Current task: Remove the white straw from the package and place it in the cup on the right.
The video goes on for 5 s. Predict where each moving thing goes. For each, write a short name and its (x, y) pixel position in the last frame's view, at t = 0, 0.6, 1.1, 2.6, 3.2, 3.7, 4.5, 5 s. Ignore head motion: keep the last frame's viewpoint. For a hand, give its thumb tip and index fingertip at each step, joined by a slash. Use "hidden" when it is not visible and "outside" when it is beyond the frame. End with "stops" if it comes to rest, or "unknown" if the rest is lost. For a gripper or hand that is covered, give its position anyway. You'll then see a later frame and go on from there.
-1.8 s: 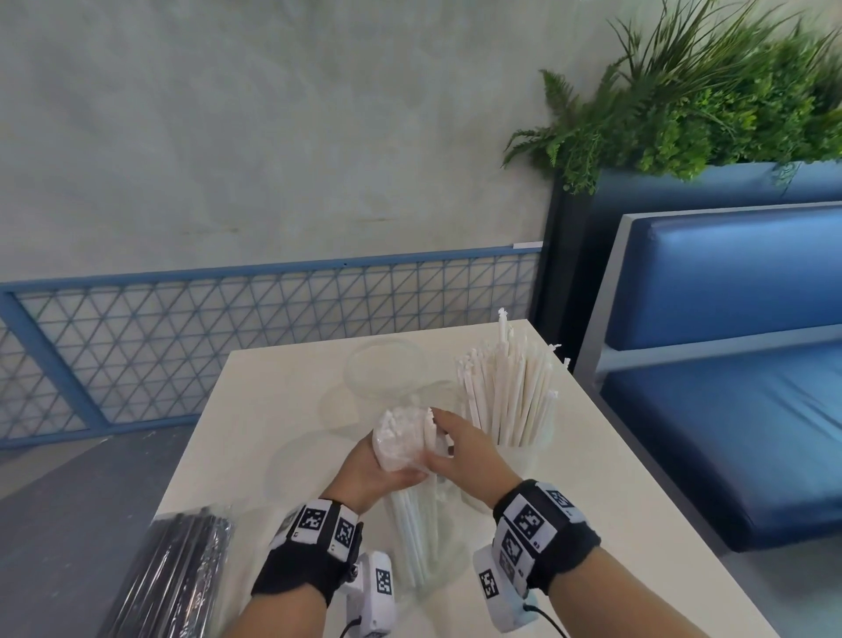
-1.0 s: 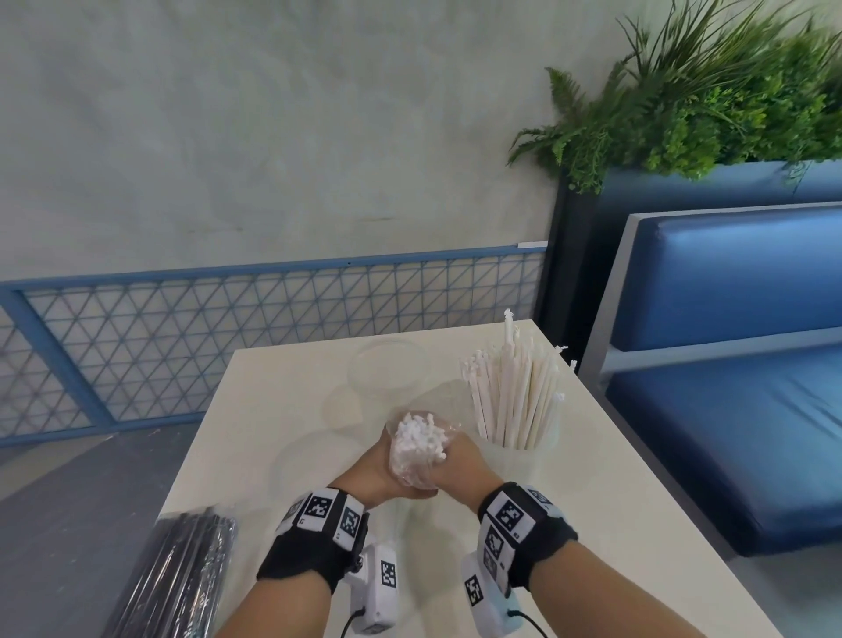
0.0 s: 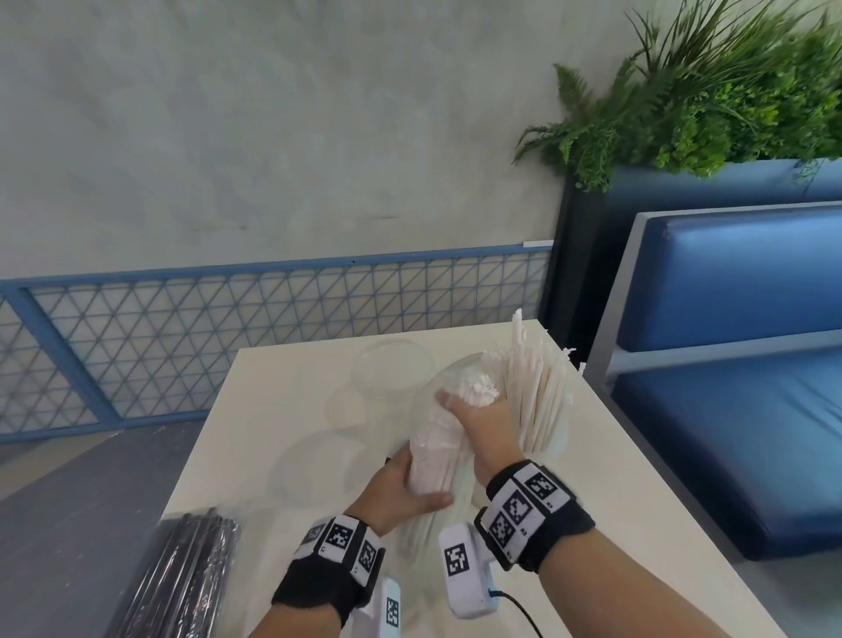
bundle of white paper-wrapped straws: (445, 441) (445, 425) (471, 400) (569, 322) (525, 371) (510, 378) (508, 385) (501, 381)
clear plastic bag for white straws: (437, 467) (441, 485) (430, 453) (400, 473) (419, 425) (434, 426) (431, 414) (437, 413)
left hand: (462, 495)/(437, 441) (453, 456)/(453, 433) (422, 438)/(428, 424) (355, 445)/(386, 467) (378, 410)/(419, 425) (398, 408)/(432, 419) (396, 404)/(429, 417) (436, 407)/(442, 396)
right hand: (435, 394)/(450, 387) (426, 416)/(431, 402) (456, 366)/(474, 348) (544, 297)/(567, 293) (491, 372)/(526, 359) (481, 401)/(495, 382) (512, 360)/(485, 370) (503, 318)/(473, 343)

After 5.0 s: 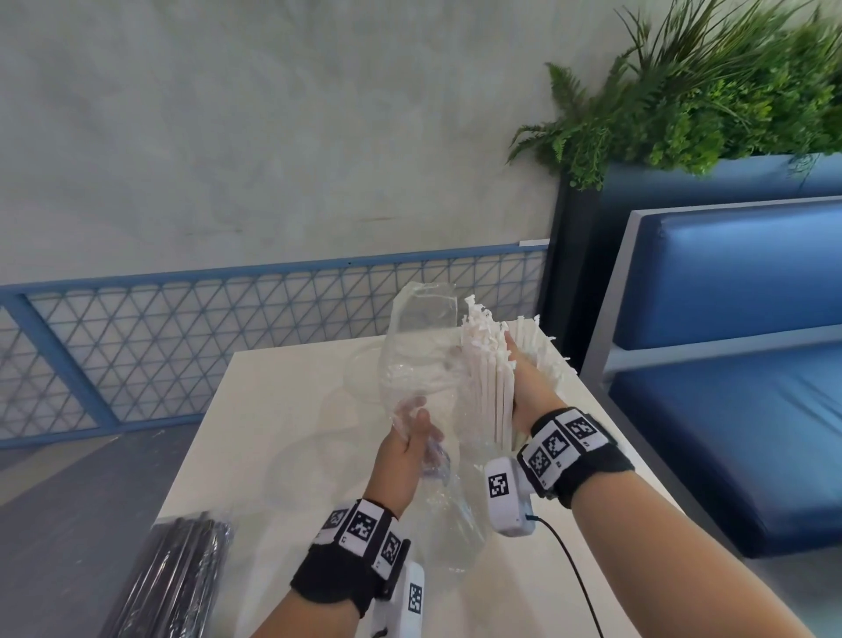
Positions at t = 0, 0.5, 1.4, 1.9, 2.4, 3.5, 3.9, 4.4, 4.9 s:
clear plastic bag for white straws: (426, 414) (426, 417) (428, 419) (420, 422) (423, 426) (446, 531) (467, 538) (475, 572) (460, 596)
left hand: (424, 408)/(431, 397) (427, 412)/(433, 399) (428, 411)/(435, 401) (406, 410)/(422, 406) (407, 415)/(423, 409) (411, 516)/(355, 479) (443, 521)/(396, 473) (371, 540)/(373, 538) (369, 566)/(378, 545)
right hand: (490, 319)/(462, 344) (482, 338)/(476, 336) (518, 337)/(503, 356) (519, 353)/(515, 375) (515, 384)/(505, 409) (518, 554)/(511, 534) (532, 556)/(525, 538) (590, 503)/(593, 485) outside/(507, 572)

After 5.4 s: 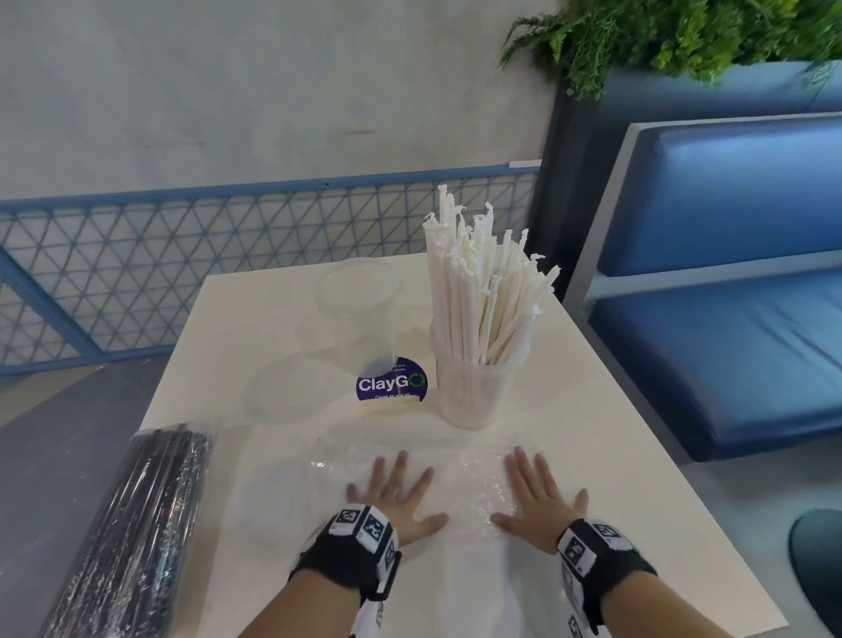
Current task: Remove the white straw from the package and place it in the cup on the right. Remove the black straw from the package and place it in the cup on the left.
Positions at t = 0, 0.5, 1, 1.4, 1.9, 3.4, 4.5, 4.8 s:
bundle of white paper-wrapped straws: (474, 300) (474, 300) (475, 302) (488, 263) (488, 323) (489, 317) (496, 315) (496, 315)
clear plastic bag for white straws: (441, 484) (382, 491) stops
left hand: (441, 527)/(427, 470) (437, 401)/(414, 328) (488, 360)/(467, 299) (502, 314)/(470, 241) (518, 302)/(505, 219) (502, 296)/(473, 249) unknown
right hand: (492, 516)/(509, 460) (500, 461)/(528, 395) (463, 360)/(501, 283) (471, 291)/(510, 244) (491, 275)/(493, 242) (496, 278)/(508, 244) unknown

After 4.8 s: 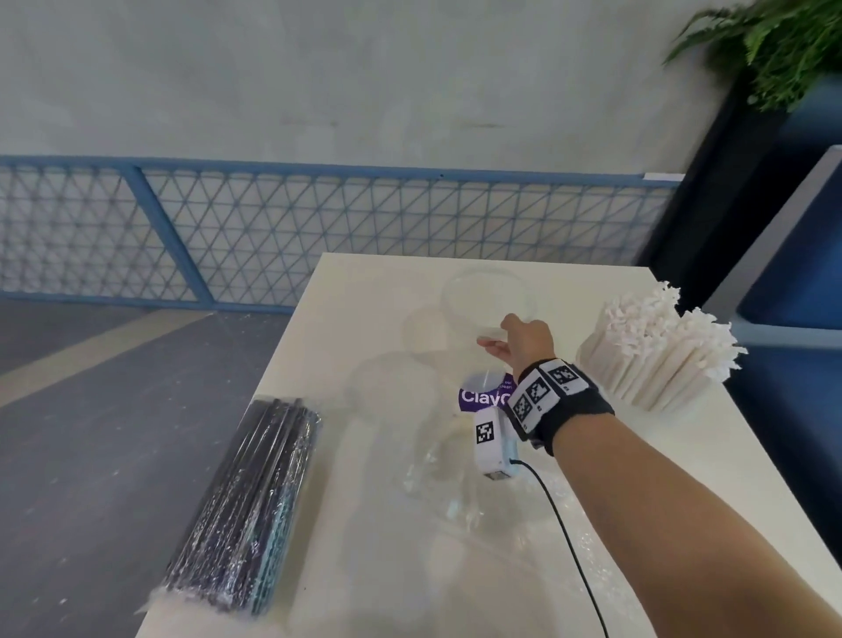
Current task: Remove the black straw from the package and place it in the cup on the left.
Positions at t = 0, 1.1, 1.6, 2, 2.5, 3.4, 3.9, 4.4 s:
translucent plastic cup: (490, 331) (507, 407) stops
plastic package of black straws: (247, 505) (247, 505) (261, 498) (309, 447) (502, 433) (556, 514) (530, 454) (516, 447)

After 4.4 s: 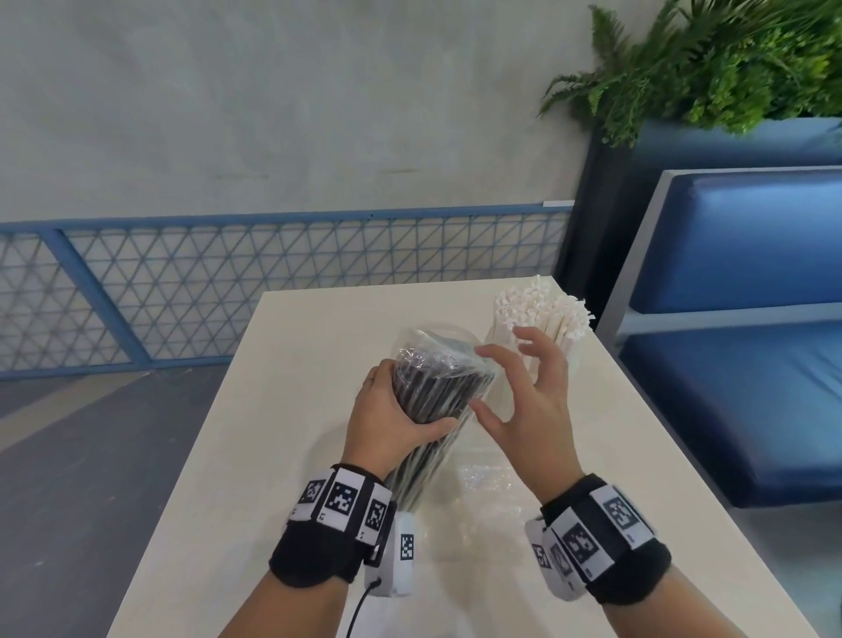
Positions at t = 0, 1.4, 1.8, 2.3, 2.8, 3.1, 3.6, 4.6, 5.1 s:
clear plastic bag for white straws: (484, 489) (484, 489) (484, 489) (451, 502) (462, 498) (419, 502) stops
plastic package of black straws: (430, 408) (356, 412) (330, 395) (330, 378) (352, 389) (346, 392) (342, 391) (357, 392) (355, 387)
bunch of wrapped black straws: hidden hidden hidden hidden hidden hidden hidden (350, 305) (371, 309)
left hand: (455, 421)/(414, 370) (374, 429)/(339, 375) (348, 415)/(304, 372) (336, 397)/(292, 355) (357, 411)/(321, 368) (360, 413)/(325, 369) (358, 407)/(325, 366) (362, 407)/(332, 377) (378, 399)/(346, 355)
right hand: (472, 397)/(481, 355) (451, 266)/(446, 273) (366, 327)/(348, 329) (418, 533)/(403, 478) (466, 512)/(436, 503) (360, 331)/(342, 337) (344, 355)/(326, 328) (375, 267)/(388, 253) (323, 319)/(353, 311)

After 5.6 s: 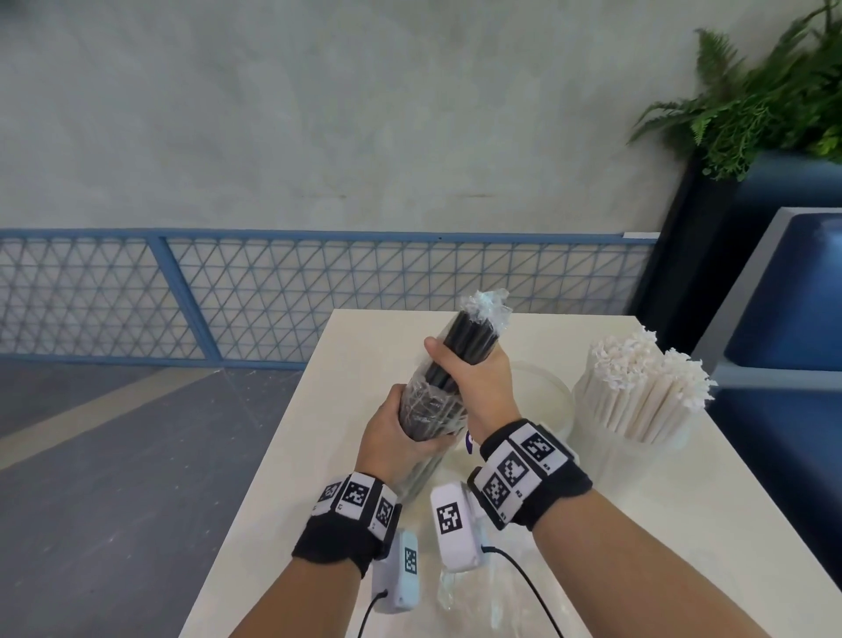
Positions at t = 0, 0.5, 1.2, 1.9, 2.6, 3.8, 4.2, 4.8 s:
plastic package of black straws: (428, 421) (430, 432) (434, 429) (425, 406) (422, 414) (410, 434) (418, 428) (420, 427)
bunch of wrapped black straws: (463, 349) (468, 349) (482, 339) (600, 281) (517, 394) (526, 373) stops
left hand: (459, 439)/(432, 402) (439, 358)/(427, 339) (456, 437)/(432, 382) (420, 403)/(407, 390) (417, 400)/(407, 382) (430, 442)/(402, 405) (443, 445)/(405, 395) (446, 441)/(414, 395)
right hand: (425, 342)/(444, 342) (431, 340)/(441, 332) (456, 319)/(465, 311) (609, 229)/(624, 232) (496, 351)/(531, 326) (415, 389)/(433, 343) (438, 356)/(450, 380) (453, 363)/(439, 352)

